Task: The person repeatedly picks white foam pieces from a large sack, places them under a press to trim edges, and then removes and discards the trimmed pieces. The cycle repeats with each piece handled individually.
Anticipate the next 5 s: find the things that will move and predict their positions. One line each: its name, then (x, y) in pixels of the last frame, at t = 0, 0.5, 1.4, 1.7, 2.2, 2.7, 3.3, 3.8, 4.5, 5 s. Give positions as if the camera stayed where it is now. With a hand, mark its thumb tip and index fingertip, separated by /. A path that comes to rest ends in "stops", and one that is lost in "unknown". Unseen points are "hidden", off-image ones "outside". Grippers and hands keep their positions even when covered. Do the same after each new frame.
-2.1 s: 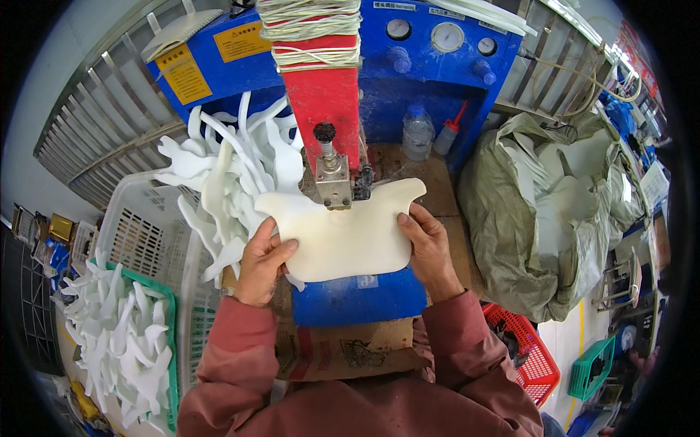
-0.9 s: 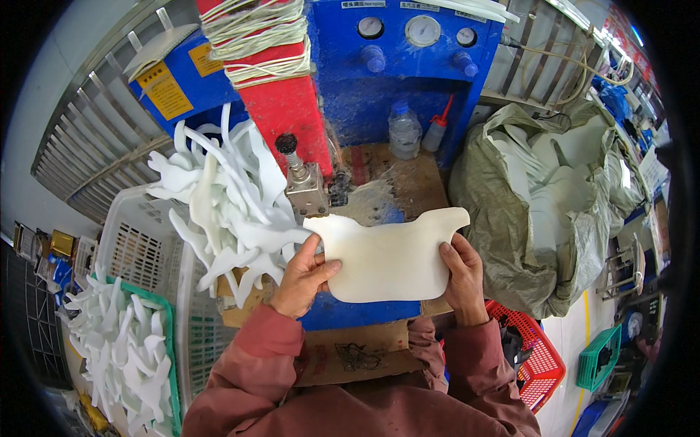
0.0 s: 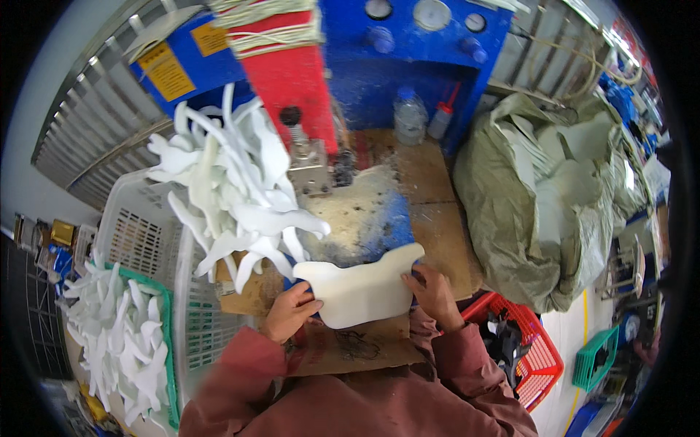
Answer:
wide white foam panel: (362, 293) (350, 286) (350, 286) (350, 286) (350, 286) (350, 286) (364, 286) (371, 298) (351, 316) (351, 316)
narrow white foam strip: (266, 222) (256, 226) (311, 310) (341, 316) (339, 314) (375, 314) (382, 319) (393, 329) (362, 310) (356, 283)
left hand: (320, 303)/(322, 288) (264, 275)/(259, 253) (291, 318)/(300, 293) (326, 323)/(338, 317) (334, 335)/(346, 328) (309, 306)/(304, 292) (326, 307)/(320, 285) (327, 314)/(330, 296) (311, 305)/(318, 297) (308, 288)/(307, 279)
right hand: (408, 276)/(409, 268) (307, 237)/(306, 220) (395, 302)/(386, 291) (377, 330)/(368, 311) (362, 347)/(355, 319) (385, 336)/(376, 306) (388, 339)/(380, 312) (406, 358)/(398, 327) (373, 338)/(355, 317) (367, 310)/(348, 291)

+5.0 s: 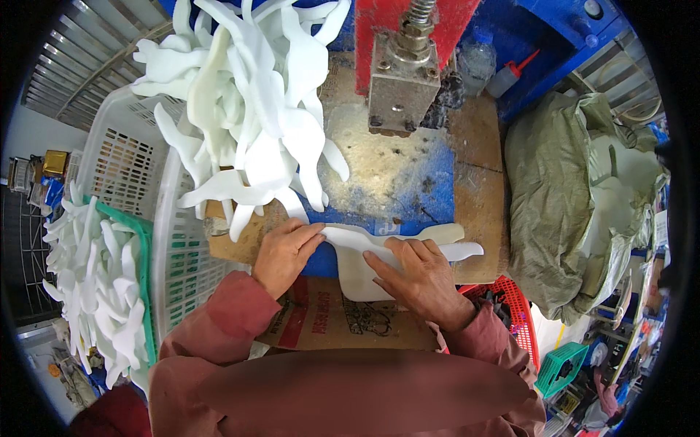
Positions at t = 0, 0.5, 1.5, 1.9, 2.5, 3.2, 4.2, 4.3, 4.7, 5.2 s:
wide white foam panel: (363, 277) (363, 277) (363, 277) (394, 281) (393, 279) (417, 277) (419, 277) (419, 277) (409, 274) (407, 278)
narrow white foam strip: (385, 248) (381, 244) (376, 240) (398, 252) (392, 248) (383, 240) (380, 240) (381, 240) (386, 239) (361, 231)
left hand: (320, 240)/(320, 228) (320, 234)/(319, 224) (348, 247)/(352, 236) (359, 254)/(359, 236) (362, 255)/(359, 241) (403, 260)/(417, 237) (401, 261)/(420, 237) (401, 261)/(420, 237) (397, 264)/(413, 250) (404, 258)/(415, 230)
right hand: (386, 278)/(371, 255) (380, 273)/(368, 246) (376, 266)/(370, 242) (445, 251)/(450, 240) (438, 237)/(440, 229) (450, 247)/(454, 236) (455, 233)/(461, 231) (455, 234)/(460, 233) (451, 233)/(455, 233) (440, 257)/(443, 238)

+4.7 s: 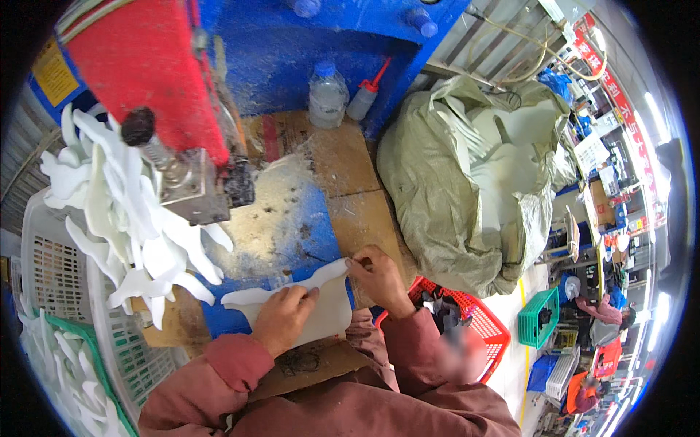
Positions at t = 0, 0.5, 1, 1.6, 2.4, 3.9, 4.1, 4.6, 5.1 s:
wide white foam panel: (323, 312) (317, 320) (303, 324) (271, 351) (297, 336) (300, 348) (309, 348) (330, 351) (336, 351)
narrow white foam strip: (289, 288) (263, 289) (294, 298) (275, 343) (297, 332) (301, 326) (308, 326) (340, 310) (342, 310)
left hand: (306, 308)/(315, 291) (309, 301)/(308, 273) (256, 324)/(253, 307) (237, 331)/(237, 322) (215, 340)/(200, 299) (219, 324)/(220, 301) (219, 327)/(219, 303) (349, 331)/(351, 305) (344, 329)/(346, 304)
right hand: (349, 263)/(353, 261) (338, 290)/(334, 273) (338, 284)/(334, 270) (297, 356)/(276, 332) (350, 357)/(338, 335) (343, 325)/(331, 303) (338, 321)/(331, 298) (326, 320)/(329, 291) (347, 321)/(347, 292)

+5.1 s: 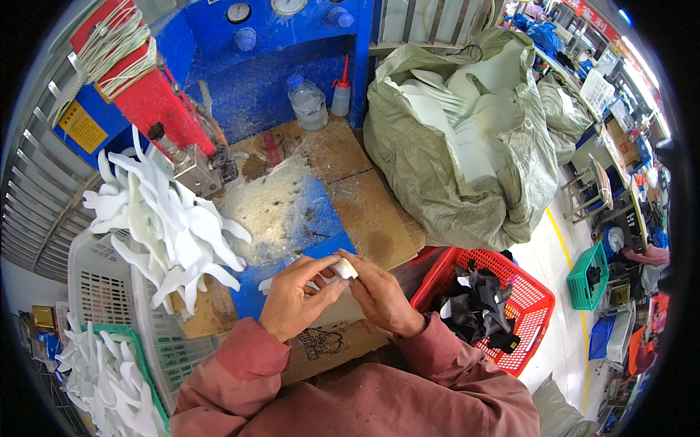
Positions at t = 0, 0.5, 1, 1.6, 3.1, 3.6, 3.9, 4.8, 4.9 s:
wide white foam panel: (339, 309) (338, 309) (318, 311) (350, 322) (317, 294) (339, 271) (345, 263) (349, 247) (343, 257)
narrow white foam strip: (339, 269) (342, 269) (327, 275) (337, 303) (335, 277) (343, 263) (318, 262) (327, 252) (329, 262)
left hand: (340, 284)/(340, 262) (339, 281)/(338, 263) (331, 280)/(324, 258) (311, 301)/(309, 280) (273, 287)/(274, 261) (248, 249)/(239, 223) (294, 264)/(306, 249) (310, 269)/(315, 253) (317, 273)/(322, 260)
right hand: (349, 283)/(342, 253) (349, 285)/(343, 255) (336, 298)/(326, 272) (369, 279)/(352, 265) (384, 278)/(377, 258) (373, 303)/(380, 286) (355, 321)/(345, 310) (348, 327)/(322, 315) (347, 309)/(335, 296)

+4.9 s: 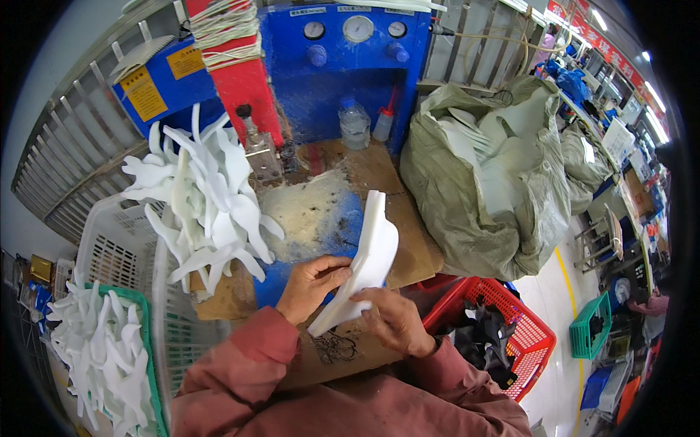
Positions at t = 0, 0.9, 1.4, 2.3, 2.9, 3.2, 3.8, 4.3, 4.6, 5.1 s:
wide white foam panel: (372, 262) (365, 279) (369, 246) (353, 277) (337, 291) (258, 302) (134, 227) hidden hidden hidden
narrow white foam strip: (359, 264) (371, 273) (371, 271) (373, 286) (369, 268) (282, 277) (118, 198) hidden hidden hidden
left hand: (346, 273)/(351, 263) (358, 279)/(361, 270) (357, 278)/(360, 267) (340, 259)/(341, 238) (325, 291)/(324, 267) (227, 291)/(221, 269) (84, 226)/(65, 214) (258, 263)/(263, 254) (288, 260)/(292, 256) (310, 270)/(312, 256)
right hand: (368, 310)/(359, 296) (371, 285)/(370, 283) (367, 273)/(367, 272) (395, 287)/(385, 281) (381, 312)/(372, 303) (349, 306)/(339, 289) (349, 277)/(340, 268) (491, 175)/(490, 168) (493, 172)/(493, 167) (464, 139)/(469, 136)

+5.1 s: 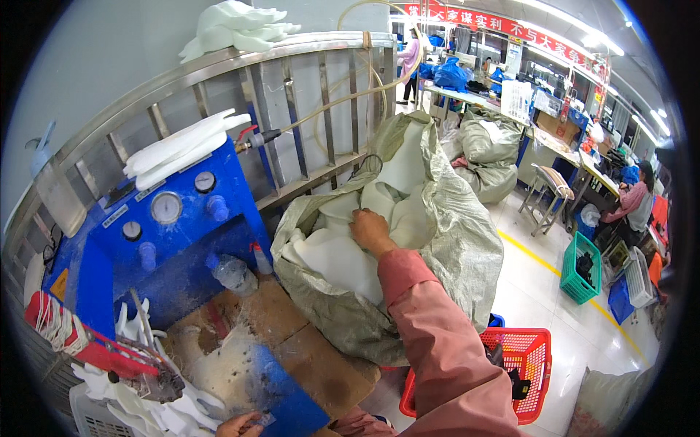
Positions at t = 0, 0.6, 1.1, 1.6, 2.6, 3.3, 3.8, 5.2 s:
wide white foam panel: (341, 208) (353, 214) (338, 422) (298, 431) outside outside (196, 427) (223, 405)
left hand: (259, 427)/(256, 412) (269, 425)/(269, 414) (241, 399)/(271, 377) (234, 421)/(237, 402) outside/(186, 435) outside/(154, 436) outside/(157, 420) (188, 411)/(182, 393)
right hand: (351, 226)/(356, 219) (383, 216)/(383, 213) (394, 392)/(392, 390) (324, 389)/(322, 382) (230, 405)/(230, 405) (205, 407)/(198, 400) (215, 389)/(208, 383) (245, 367)/(236, 363)

